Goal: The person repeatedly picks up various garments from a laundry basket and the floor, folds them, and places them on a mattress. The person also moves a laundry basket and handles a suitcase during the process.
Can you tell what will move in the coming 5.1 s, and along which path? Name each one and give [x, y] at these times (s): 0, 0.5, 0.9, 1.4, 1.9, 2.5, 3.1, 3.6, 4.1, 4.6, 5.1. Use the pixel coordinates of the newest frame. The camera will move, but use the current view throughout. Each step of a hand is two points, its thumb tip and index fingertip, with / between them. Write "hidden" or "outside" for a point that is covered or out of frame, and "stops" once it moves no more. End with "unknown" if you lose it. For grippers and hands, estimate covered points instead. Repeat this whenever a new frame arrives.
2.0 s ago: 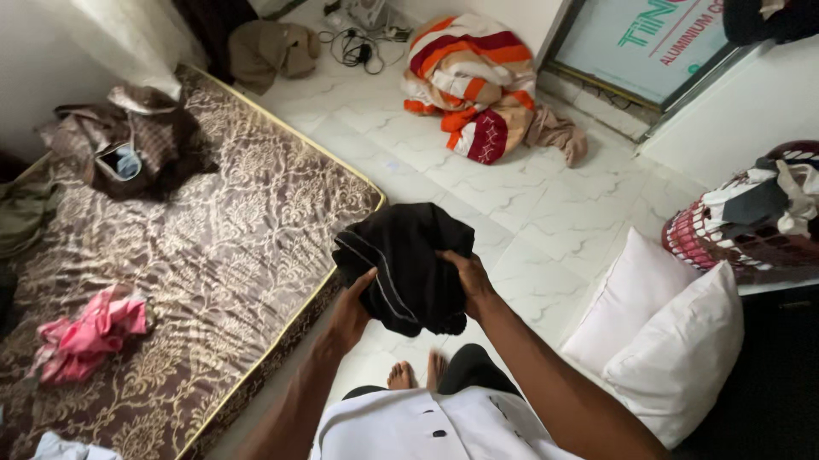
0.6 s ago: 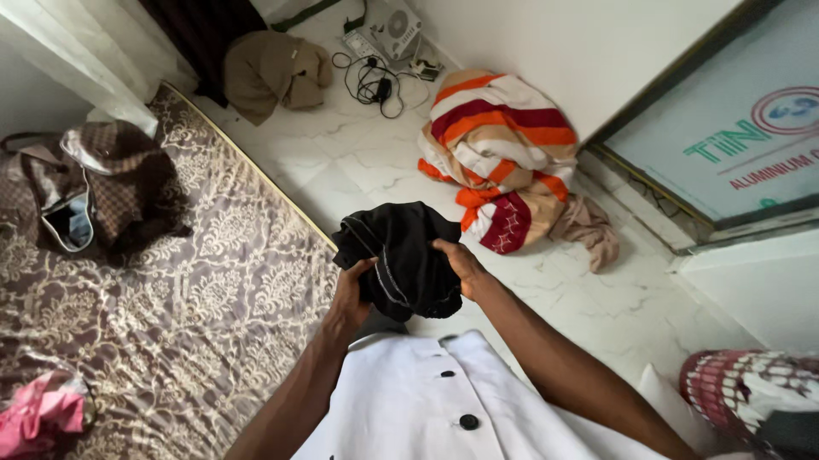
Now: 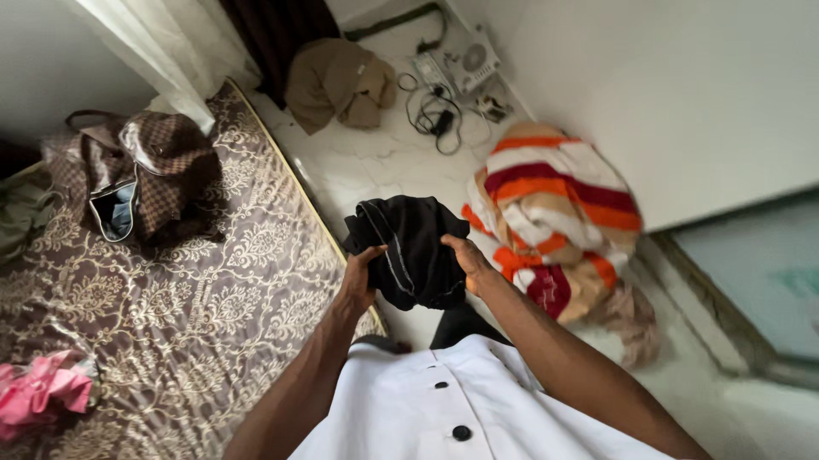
black garment with white stitching: [409, 250] [388, 126] [360, 100] [336, 158] stops
left hand: [382, 247]/[388, 244] [365, 117]/[366, 117] [310, 127]/[307, 141] [318, 295]/[318, 294] outside/[283, 446] outside outside outside outside outside outside
right hand: [443, 239]/[431, 245] [412, 107]/[403, 120] [401, 79]/[409, 88] [359, 148]/[363, 151] [258, 296]/[261, 293] outside outside outside outside outside outside

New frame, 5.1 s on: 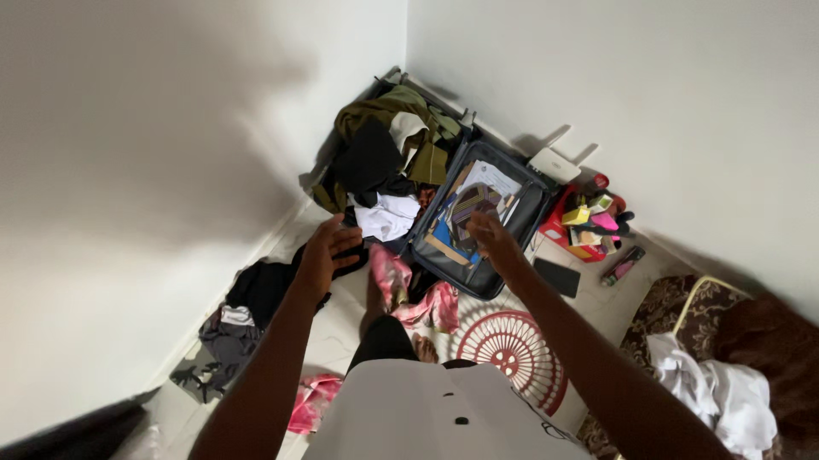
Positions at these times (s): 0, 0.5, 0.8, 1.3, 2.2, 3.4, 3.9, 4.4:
plain black garment: [369, 158] [369, 158] [369, 158] [360, 138] [397, 154] [476, 276] [496, 370] [496, 444]
left hand: [330, 222]/[341, 216] [362, 152]/[354, 147] [383, 159]/[373, 133] [384, 160]/[377, 151] [401, 178]/[408, 191] [446, 225]/[459, 227] [498, 326]/[521, 333] [506, 440]/[532, 449]
right hand: [472, 226]/[473, 217] [451, 185]/[458, 178] [442, 163]/[451, 154] [439, 172]/[449, 167] [425, 173]/[423, 182] [505, 328]/[501, 321] [506, 456]/[503, 447] outside

